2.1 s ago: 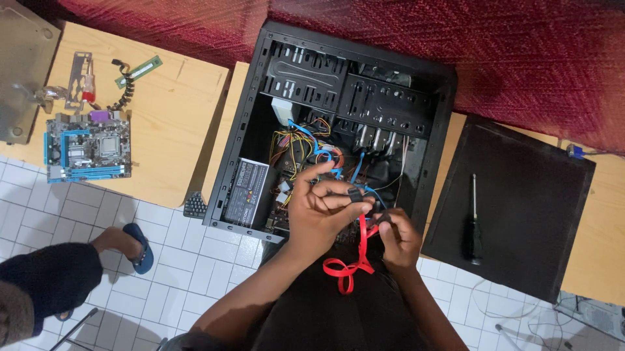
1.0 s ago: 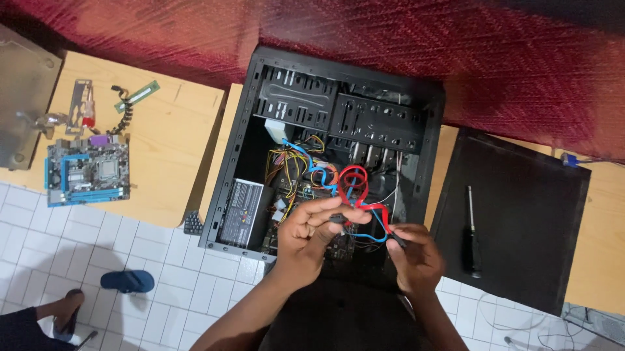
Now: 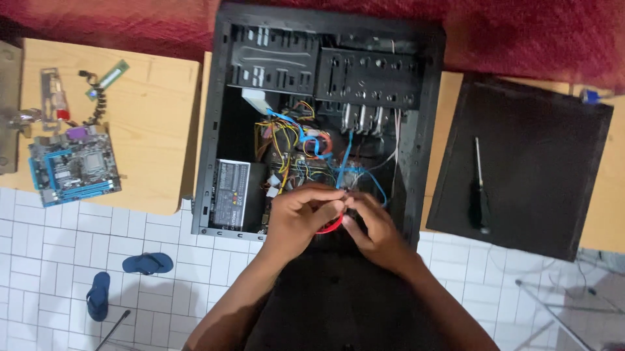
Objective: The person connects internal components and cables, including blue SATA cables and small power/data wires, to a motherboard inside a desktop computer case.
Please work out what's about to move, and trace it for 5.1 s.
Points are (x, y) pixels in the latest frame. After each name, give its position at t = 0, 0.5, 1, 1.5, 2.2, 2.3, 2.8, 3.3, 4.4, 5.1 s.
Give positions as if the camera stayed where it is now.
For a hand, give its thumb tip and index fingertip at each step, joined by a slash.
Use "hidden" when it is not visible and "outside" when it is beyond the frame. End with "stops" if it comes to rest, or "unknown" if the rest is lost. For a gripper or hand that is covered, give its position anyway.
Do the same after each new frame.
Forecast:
red SATA cable: (330, 226) (347, 193) (348, 175) (345, 177) (344, 177) (344, 178) (345, 178) (343, 177) (348, 158) (355, 162)
blue SATA cable: (357, 172) (357, 172) (357, 172) (357, 172) (357, 172) (357, 172) (357, 172) (357, 172) (357, 172) (377, 174)
left hand: (341, 204)/(339, 191) (370, 149)/(378, 140) (403, 126)/(413, 83) (400, 123)/(412, 82) (399, 126)/(410, 84) (399, 126)/(410, 84) (399, 125)/(412, 84) (399, 127)/(410, 86) (351, 197)/(356, 193) (316, 210)/(337, 217)
right hand: (345, 215)/(341, 208) (370, 168)/(368, 168) (400, 142)/(393, 153) (390, 143)/(387, 151) (391, 146)/(389, 153) (391, 145)/(390, 154) (392, 145)/(392, 155) (389, 145)/(391, 157) (400, 196)/(398, 191) (402, 200)/(400, 194)

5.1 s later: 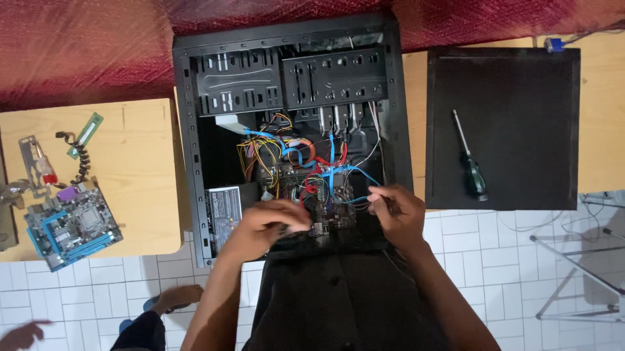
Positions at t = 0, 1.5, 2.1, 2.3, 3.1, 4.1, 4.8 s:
red SATA cable: (316, 171) (300, 178) (299, 176) (300, 174) (291, 169) (308, 167) (313, 174)
blue SATA cable: (353, 171) (334, 169) (336, 170) (338, 171) (339, 169) (362, 172) (371, 178)
left hand: (291, 225)/(309, 229) (284, 207)/(274, 177) (328, 227)/(334, 231) (329, 227)/(335, 226) (247, 179)/(259, 170) (280, 159)/(276, 160) (287, 165)/(284, 164)
right hand: (375, 195)/(371, 190) (360, 195)/(356, 188) (360, 195)/(354, 190) (359, 195)/(355, 189) (372, 192)/(368, 184) (388, 187)/(386, 189) (370, 203)/(374, 201)

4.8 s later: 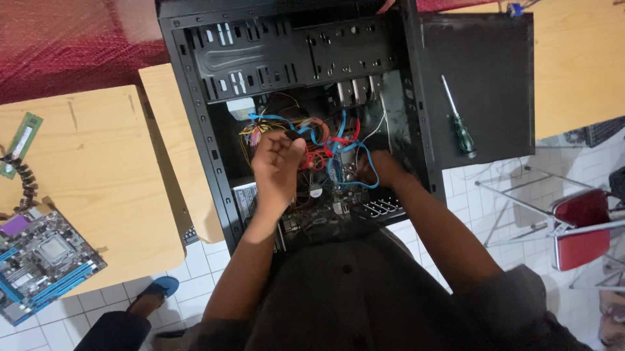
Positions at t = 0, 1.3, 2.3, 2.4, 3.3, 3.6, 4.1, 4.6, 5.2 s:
red SATA cable: (327, 148) (323, 152) (368, 130) (369, 140) (380, 175) (378, 176) (346, 171) (350, 160) (352, 159)
blue SATA cable: (357, 149) (357, 149) (328, 150) (326, 152) (324, 151) (327, 143) (333, 144) (336, 142) (326, 130)
thin red and white wire: (386, 122) (386, 122) (386, 122) (386, 122) (386, 122) (386, 122) (386, 122) (386, 122) (368, 111)
left hand: (298, 142)/(293, 141) (284, 140)/(281, 138) (384, 193)/(391, 182) (374, 196)/(382, 191) (313, 159)/(325, 152) (317, 159)/(340, 140) (313, 162)/(330, 159) (312, 163)/(333, 155) (339, 154)/(353, 142)
right hand: (359, 174)/(362, 171) (380, 164)/(381, 168) (415, 80)/(404, 67) (408, 88)/(394, 80) (421, 172)/(413, 165) (435, 169)/(417, 162) (367, 157)/(367, 153) (354, 164)/(358, 164) (359, 161)/(367, 170)

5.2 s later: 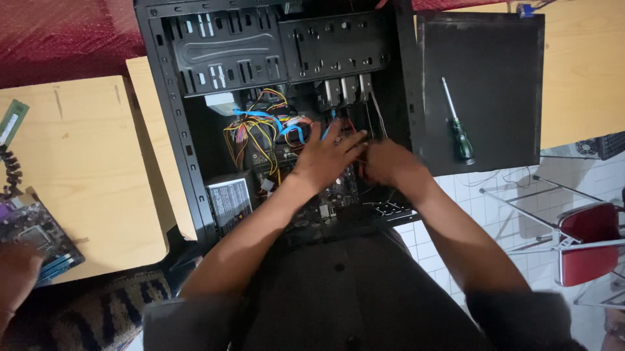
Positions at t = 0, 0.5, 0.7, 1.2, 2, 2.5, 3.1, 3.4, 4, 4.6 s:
red SATA cable: (359, 164) (363, 184) (364, 181) (340, 174) (351, 171) (360, 171) stops
blue SATA cable: (334, 132) (332, 145) (331, 141) (334, 141) (340, 148) (351, 149) stops
thin red and white wire: (379, 119) (434, 110) (430, 112) (397, 123) (396, 130) stops
left hand: (346, 159)/(361, 148) (328, 161)/(331, 161) (322, 156)/(323, 158) (333, 155)/(328, 157) (334, 158)/(331, 157) (335, 160)/(336, 159) (336, 160)/(338, 158) (335, 161)/(337, 158) (335, 163)/(338, 159) (335, 167)/(338, 160)
right hand: (367, 166)/(374, 175) (406, 163)/(409, 155) (399, 171)/(404, 172) (366, 163)/(369, 171) (370, 153)/(368, 151) (372, 158)/(368, 158) (369, 161)/(365, 161) (369, 163)/(365, 162) (362, 160)/(364, 161) (373, 160)/(373, 156)

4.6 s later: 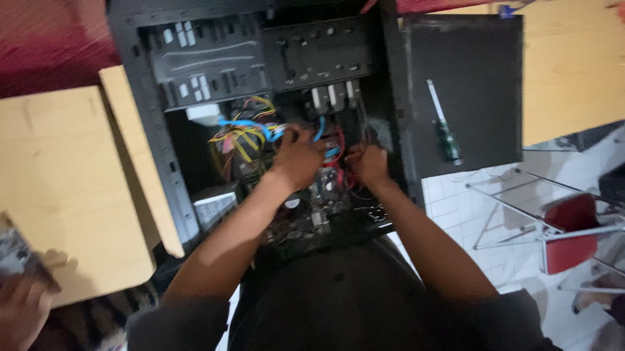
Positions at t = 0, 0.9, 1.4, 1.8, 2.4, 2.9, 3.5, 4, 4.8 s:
red SATA cable: (338, 166) (339, 160) (338, 160) (336, 162) (339, 163) (337, 167) (369, 173) (369, 173) (327, 181)
blue SATA cable: (330, 151) (331, 151) (332, 152) (329, 153) (330, 152) (334, 158) (343, 168) (314, 181) (302, 183)
thin red and white wire: (364, 127) (364, 127) (364, 127) (364, 127) (364, 127) (364, 127) (398, 166) (411, 156) (411, 173)
left hand: (311, 166)/(314, 160) (310, 172)/(315, 163) (309, 172)/(317, 163) (311, 176)/(316, 167) (314, 179)/(316, 169) (313, 182)/(316, 168) (329, 177)/(352, 153) (349, 200)/(358, 187) (292, 181)/(292, 170)
right hand: (349, 157)/(350, 153) (342, 165)/(340, 169) (340, 165)/(341, 172) (337, 166)/(342, 169) (340, 174)/(342, 170) (341, 171)/(345, 175) (397, 178)/(398, 169) (391, 179)/(390, 175) (320, 197)/(329, 169)

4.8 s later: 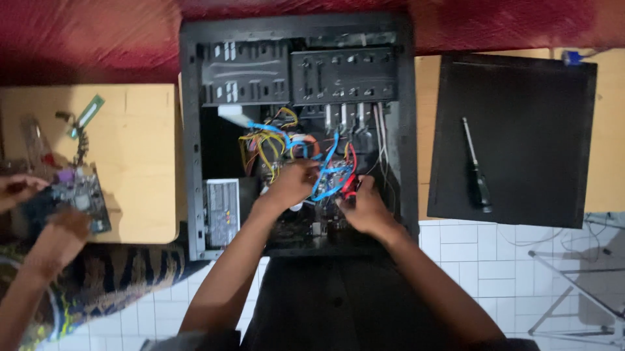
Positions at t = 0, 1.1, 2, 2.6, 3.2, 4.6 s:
red SATA cable: (349, 183) (346, 160) (348, 167) (310, 170) stops
blue SATA cable: (324, 180) (340, 150) (313, 154) (279, 162) stops
thin red and white wire: (387, 161) (387, 161) (368, 142) (374, 159) (301, 150) (378, 166)
thin green and white wire: (377, 161) (377, 161) (377, 161) (377, 161) (377, 161) (348, 166)
left hand: (320, 179)/(323, 171) (329, 163)/(334, 143) (325, 189)/(327, 186) (296, 197)/(308, 206) (302, 193)/(315, 192) (286, 204)/(284, 198)
right hand: (343, 202)/(359, 178) (345, 169)/(344, 160) (382, 193)/(372, 190) (371, 205)/(375, 209) (382, 182)/(384, 181) (428, 213)/(434, 186)

